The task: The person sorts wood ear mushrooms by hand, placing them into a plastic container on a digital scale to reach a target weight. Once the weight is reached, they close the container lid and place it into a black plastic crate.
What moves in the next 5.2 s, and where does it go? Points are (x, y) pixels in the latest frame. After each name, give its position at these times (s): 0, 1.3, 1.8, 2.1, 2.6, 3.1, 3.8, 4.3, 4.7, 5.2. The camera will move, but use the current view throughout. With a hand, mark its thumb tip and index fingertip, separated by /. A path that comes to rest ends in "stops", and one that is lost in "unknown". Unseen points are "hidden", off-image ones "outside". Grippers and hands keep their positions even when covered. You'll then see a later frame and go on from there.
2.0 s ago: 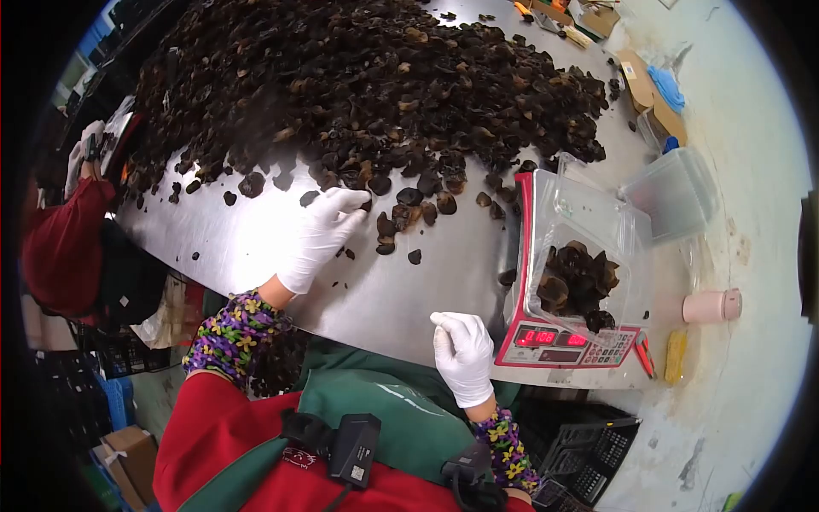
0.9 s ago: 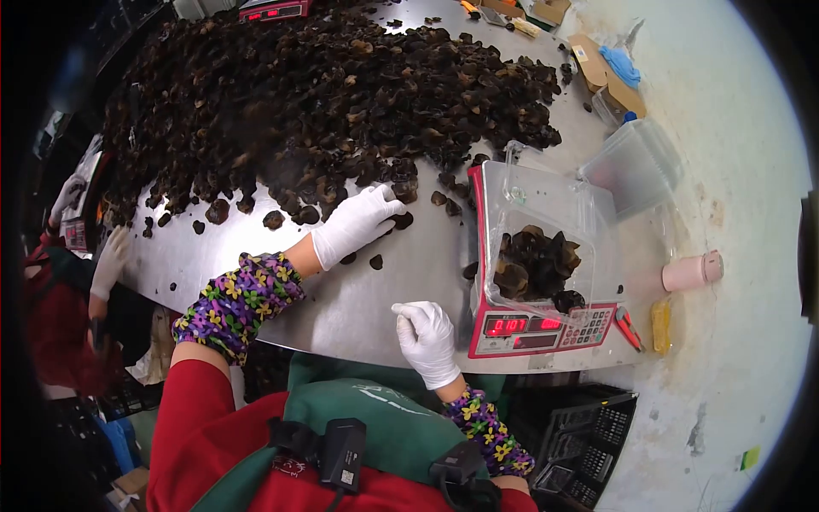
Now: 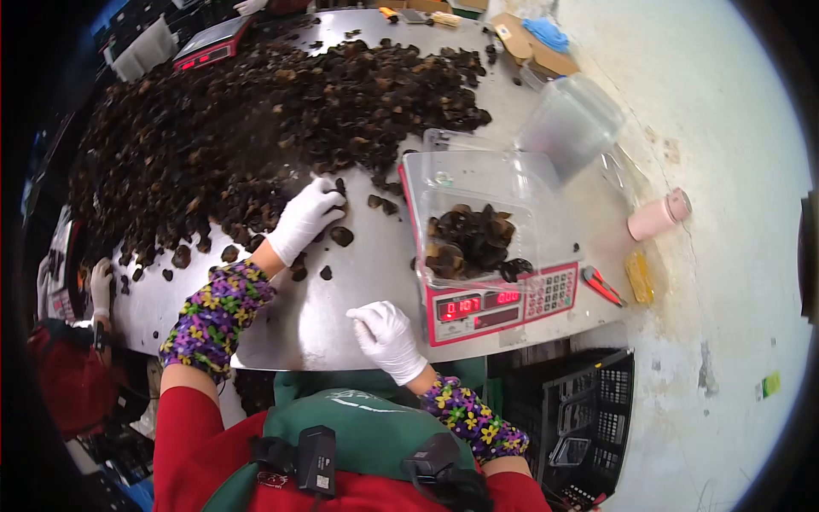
handful of wood ear mushrooms: (333, 198) (460, 227) (472, 233) stops
left hand: (339, 215)/(341, 205) (443, 242)/(455, 194) (453, 215)/(469, 190) (457, 237)/(469, 218) (455, 201)/(473, 191) (384, 242)/(389, 225) (358, 235)/(363, 221) (355, 228)/(356, 215) (383, 219)/(383, 208) (482, 248)/(506, 231)
right hand: (355, 324)/(355, 316) (503, 261)/(507, 225) (531, 250)/(533, 231) (521, 241)/(521, 224) (534, 248)/(535, 230) (566, 262)/(567, 248) (559, 267)/(557, 253) (570, 280)/(566, 268) stops

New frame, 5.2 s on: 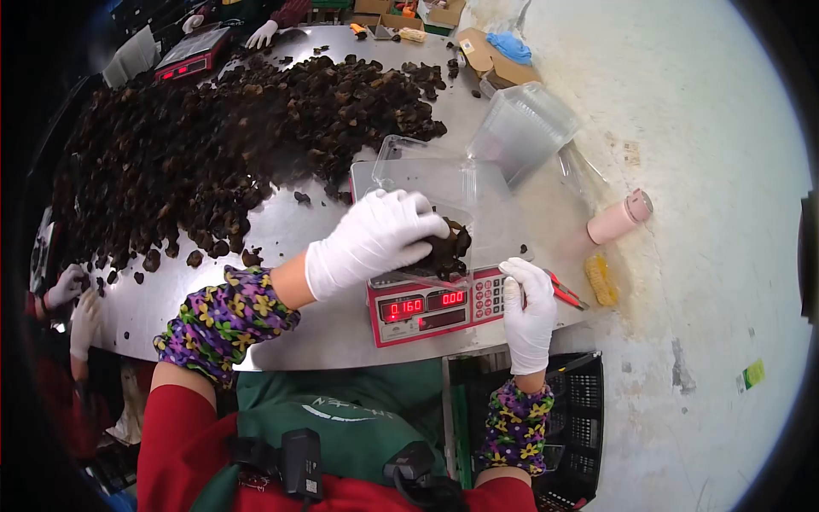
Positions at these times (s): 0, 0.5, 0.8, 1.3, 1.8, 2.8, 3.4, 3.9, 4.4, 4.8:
clear plastic clamshell container: (426, 218) (426, 218) (417, 214) (417, 242) (457, 257) (538, 478) hidden hidden hidden hidden
clear plastic clamshell container: hidden hidden hidden hidden hidden hidden hidden hidden (583, 61) (417, 220)
handful of wood ear mushrooms: (435, 246) (435, 246) (411, 227) (415, 235) (457, 243) hidden hidden hidden hidden hidden
brown wood ear mushroom piece: hidden hidden hidden hidden hidden hidden hidden (247, 259) (246, 259) (351, 243)
left hand: (418, 247)/(440, 229) (344, 247)/(343, 221) (355, 246)/(355, 232) (357, 263)/(358, 248) (396, 294)/(391, 269) (283, 298)/(286, 276) (265, 336)/(264, 324) (273, 340)/(270, 330) (240, 267)/(245, 252) (323, 259)/(322, 239)
right hand: (507, 280)/(506, 267) (514, 208)/(498, 200) (518, 165)/(479, 168) (467, 280)/(465, 282) (490, 306)/(496, 284) (547, 485)/(550, 496) (627, 363)/(635, 351) (536, 121)/(539, 115) (574, 94)/(572, 95) (427, 280)/(425, 274)

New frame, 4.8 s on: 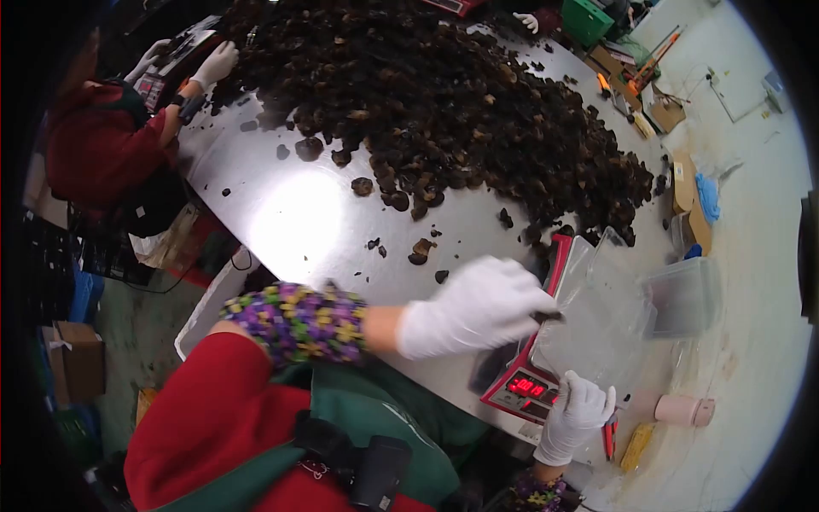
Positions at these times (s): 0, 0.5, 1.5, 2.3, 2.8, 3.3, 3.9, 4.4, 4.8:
brown wood ear mushroom piece: (548, 316) (590, 335) stops
curled wood ear mushroom piece: hidden hidden hidden hidden hidden hidden hidden (409, 283) (439, 307)
left hand: (531, 322)/(545, 307) (401, 303)/(399, 242) (303, 271)/(319, 261) (400, 130)/(405, 103) (379, 184)/(389, 171) (331, 184)/(339, 170) (212, 231)/(210, 219) (355, 204)/(362, 195) (382, 292)/(393, 278)
right hand: (566, 381)/(570, 378) (462, 408)/(470, 394) (437, 345)/(438, 327) (435, 341)/(438, 325) (436, 341)/(438, 324) (436, 341)/(438, 324) (411, 204)/(419, 184) (425, 298)/(426, 288) (440, 327)/(457, 303)

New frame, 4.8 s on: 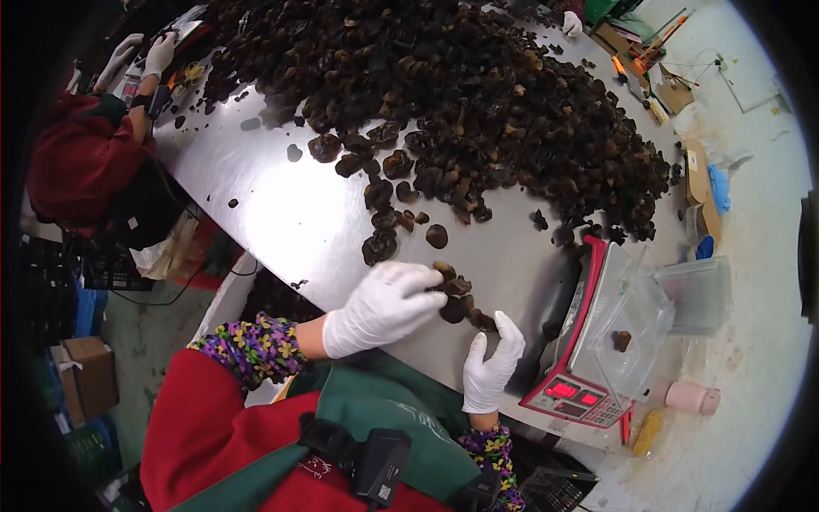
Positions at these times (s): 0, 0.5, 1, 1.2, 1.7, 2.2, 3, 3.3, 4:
small round wood ear mushroom: (436, 236) (436, 236) (436, 236) (436, 236) (436, 236) (436, 236) (514, 267) (516, 285) (516, 285)
left hand: (425, 310)/(438, 297) (403, 226)/(415, 212) (415, 213)/(411, 205) (421, 222)/(424, 215) (277, 282)/(274, 274) (399, 275)/(412, 260) (503, 313)/(515, 293) (480, 176)/(480, 146) (478, 227)/(494, 200)
right hand: (480, 337)/(499, 315) (483, 339)/(499, 316) (482, 338)/(497, 315) (483, 338)/(497, 316) (481, 338)/(496, 316) (480, 339)/(502, 315) (466, 332)/(507, 302) stops

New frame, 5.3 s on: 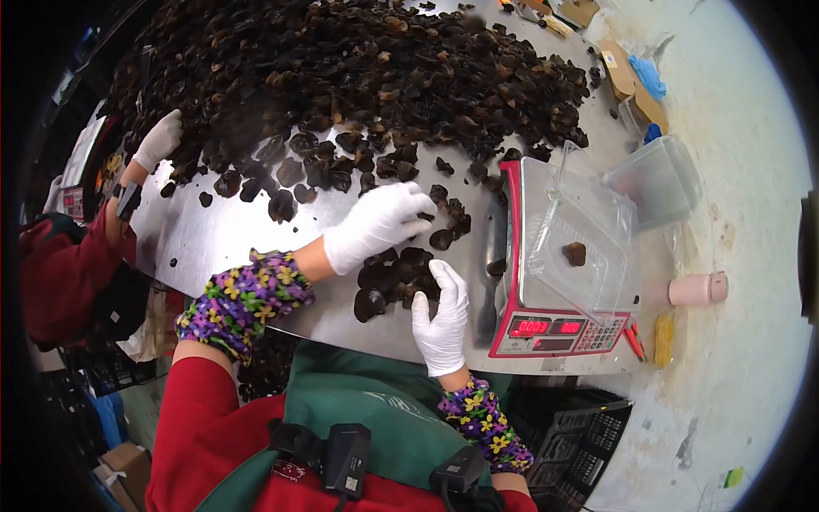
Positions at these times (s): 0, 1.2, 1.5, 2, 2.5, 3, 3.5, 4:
dark wood ear mushroom piece: hidden (402, 223) (283, 264) hidden hidden hidden hidden hidden
left hand: (423, 227)/(427, 211) (389, 223)/(393, 216) (273, 263)/(283, 260) (289, 262)/(291, 252) (349, 231)/(342, 223) (279, 281)/(278, 268) (249, 320)/(248, 308) (388, 180)/(391, 132)

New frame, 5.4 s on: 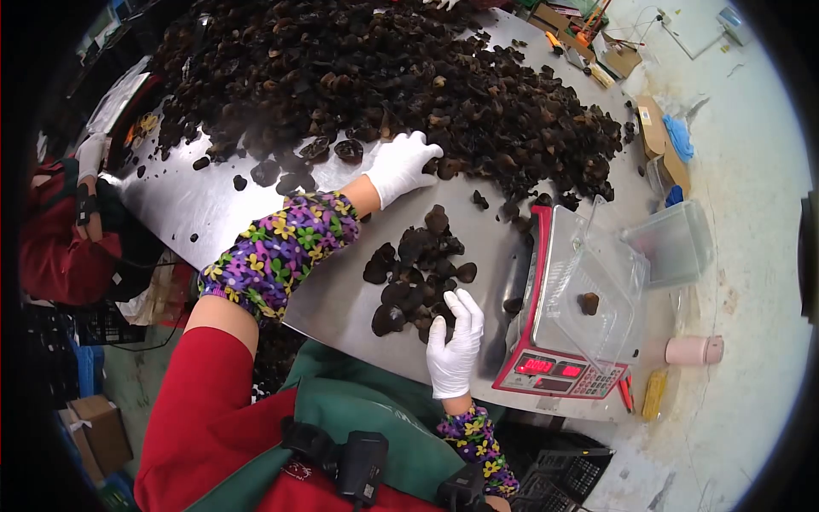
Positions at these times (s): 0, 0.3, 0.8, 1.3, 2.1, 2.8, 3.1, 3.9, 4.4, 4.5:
left hand: (429, 179)/(435, 156) (444, 190)/(455, 175) (399, 237)/(387, 232) (412, 243)/(403, 242) (404, 241)/(419, 235) (417, 244)/(417, 236) (422, 189)/(426, 180) (444, 250)/(440, 243) (422, 232)/(418, 229) (405, 253)/(408, 237)

